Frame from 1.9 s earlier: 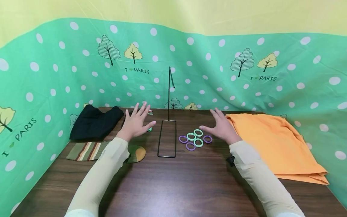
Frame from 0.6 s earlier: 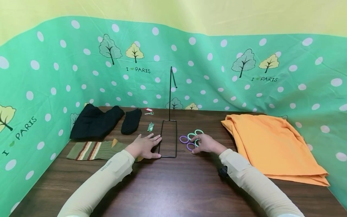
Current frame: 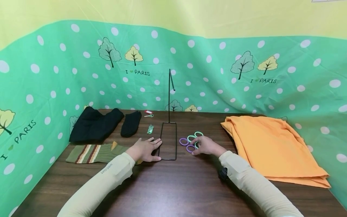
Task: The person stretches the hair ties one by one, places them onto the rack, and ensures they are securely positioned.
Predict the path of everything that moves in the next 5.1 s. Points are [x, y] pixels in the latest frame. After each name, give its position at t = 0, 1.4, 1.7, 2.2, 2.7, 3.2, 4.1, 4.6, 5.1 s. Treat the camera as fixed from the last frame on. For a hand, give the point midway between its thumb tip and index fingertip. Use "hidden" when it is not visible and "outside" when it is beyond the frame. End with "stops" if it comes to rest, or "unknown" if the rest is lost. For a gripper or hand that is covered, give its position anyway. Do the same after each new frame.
purple hair tie: [191, 148] [187, 134] [186, 128] [182, 118] [180, 103] [176, 91] [172, 86] stops
right hand: [197, 151] [192, 137] [191, 131] [188, 120] [187, 104] [182, 92] [182, 91] [187, 100] [189, 111]

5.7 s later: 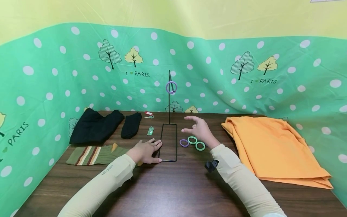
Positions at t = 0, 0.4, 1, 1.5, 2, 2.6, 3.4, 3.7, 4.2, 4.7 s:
purple hair tie: [184, 143] [184, 143] [184, 143] [184, 143] [183, 143] [183, 138] [176, 131] [176, 125] [176, 117] [176, 98]
right hand: [188, 125] [188, 131] [189, 140] [189, 145] [189, 145] [188, 141] [181, 133] [181, 128] [182, 119] [182, 101]

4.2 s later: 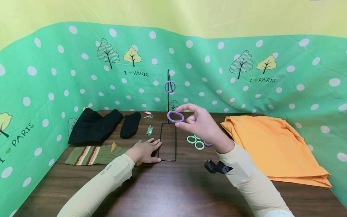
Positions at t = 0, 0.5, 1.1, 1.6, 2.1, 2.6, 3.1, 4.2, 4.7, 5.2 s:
purple hair tie: [175, 117] [175, 98] [172, 89] stops
right hand: [181, 119] [181, 100] [177, 91] [179, 89] [183, 98] [187, 108] [191, 117] [195, 132] [196, 139] [197, 142]

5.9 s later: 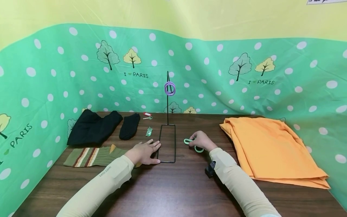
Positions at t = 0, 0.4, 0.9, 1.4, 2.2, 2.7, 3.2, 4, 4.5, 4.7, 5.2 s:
mint green hair tie: [189, 142] [186, 133] [180, 123] [177, 111] [172, 92] [172, 91] stops
right hand: [195, 144] [192, 135] [185, 125] [183, 114] [178, 93] [178, 91] [182, 98] [194, 112] [198, 120] [199, 123] [202, 129]

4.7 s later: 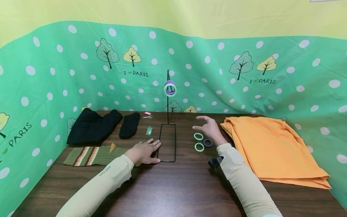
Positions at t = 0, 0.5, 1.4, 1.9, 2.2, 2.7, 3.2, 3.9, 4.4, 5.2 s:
mint green hair tie: [198, 136] [198, 136] [199, 136] [198, 136] [197, 135] [190, 127] [181, 120] [179, 102] [174, 93] [171, 92]
right hand: [200, 123] [202, 128] [204, 137] [204, 139] [203, 138] [195, 130] [186, 122] [184, 103] [180, 94] [181, 94]

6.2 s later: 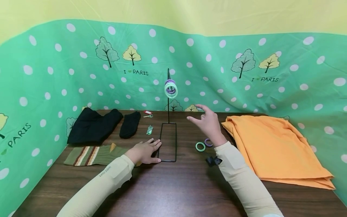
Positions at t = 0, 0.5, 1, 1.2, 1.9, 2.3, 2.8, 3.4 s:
purple hair tie: [209, 142] [209, 142] [209, 142] [209, 142] [209, 143] [209, 142] [205, 139] [193, 131]
right hand: [197, 111] [203, 119] [210, 128] [212, 132] [214, 142] [214, 144] [211, 142] [197, 134]

